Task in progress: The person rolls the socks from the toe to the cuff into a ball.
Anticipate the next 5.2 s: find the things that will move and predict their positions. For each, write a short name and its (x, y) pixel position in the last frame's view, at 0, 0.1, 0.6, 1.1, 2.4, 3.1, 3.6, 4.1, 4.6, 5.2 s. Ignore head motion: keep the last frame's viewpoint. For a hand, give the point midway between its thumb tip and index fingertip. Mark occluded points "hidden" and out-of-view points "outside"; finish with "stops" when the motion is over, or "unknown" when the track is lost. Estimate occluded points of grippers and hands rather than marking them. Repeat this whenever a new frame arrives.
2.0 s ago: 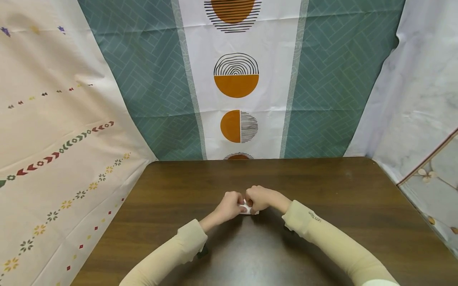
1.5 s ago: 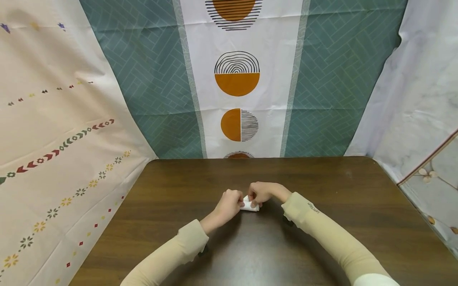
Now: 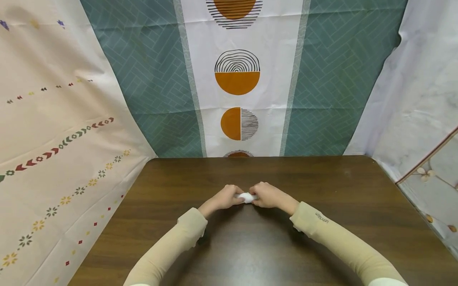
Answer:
rolled white socks: (245, 198) (245, 197) (245, 196) (245, 199) (247, 212) (249, 214) (250, 214) (249, 216) (247, 212) (244, 210)
left hand: (244, 199) (244, 199) (242, 201) (242, 203) (238, 212) (239, 220) (242, 220) (242, 219) (234, 214) (236, 208)
right hand: (251, 201) (251, 200) (250, 197) (253, 200) (251, 217) (252, 217) (247, 216) (247, 216) (248, 213) (247, 212)

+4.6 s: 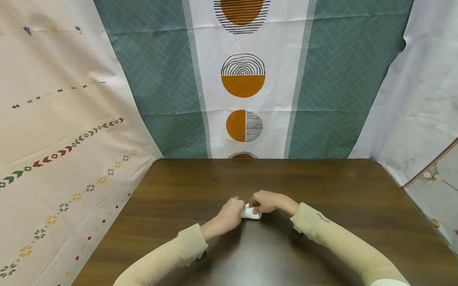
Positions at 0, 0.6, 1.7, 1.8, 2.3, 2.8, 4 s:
rolled white socks: (250, 212) (248, 210) (251, 201) (249, 199) (248, 188) (247, 189) (242, 180)
left hand: (238, 214) (241, 208) (243, 207) (244, 204) (251, 190) (250, 178) (245, 173)
right hand: (252, 213) (251, 211) (246, 199) (246, 193) (244, 181) (246, 180) (249, 187)

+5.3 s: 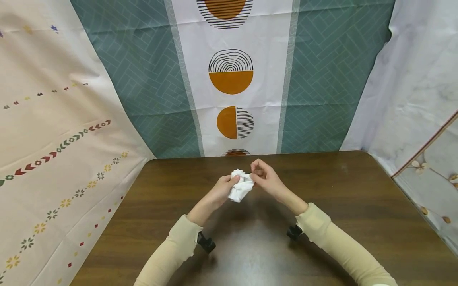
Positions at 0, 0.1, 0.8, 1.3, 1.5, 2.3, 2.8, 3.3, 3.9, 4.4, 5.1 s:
rolled white socks: (240, 185) (239, 186) (241, 197) (236, 181) (237, 185) (235, 173) (251, 181) (244, 175) (249, 177) (245, 178) (250, 178)
left hand: (239, 179) (239, 179) (243, 190) (237, 172) (239, 175) (231, 163) (252, 183) (248, 176) (251, 173) (245, 172) (247, 173)
right hand: (247, 178) (246, 180) (246, 182) (244, 176) (243, 180) (243, 178) (254, 168) (248, 172) (253, 171) (249, 175) (247, 178)

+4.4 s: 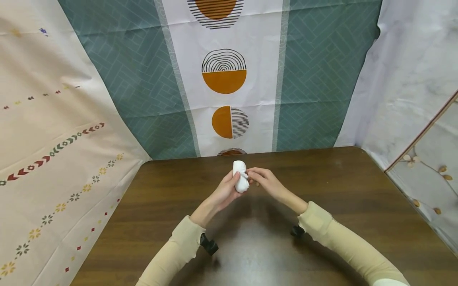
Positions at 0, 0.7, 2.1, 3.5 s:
rolled white socks: (240, 176) (245, 177) (272, 188) (274, 190)
left hand: (240, 170) (242, 172) (264, 187) (269, 193)
right hand: (244, 174) (243, 177) (273, 180) (270, 184)

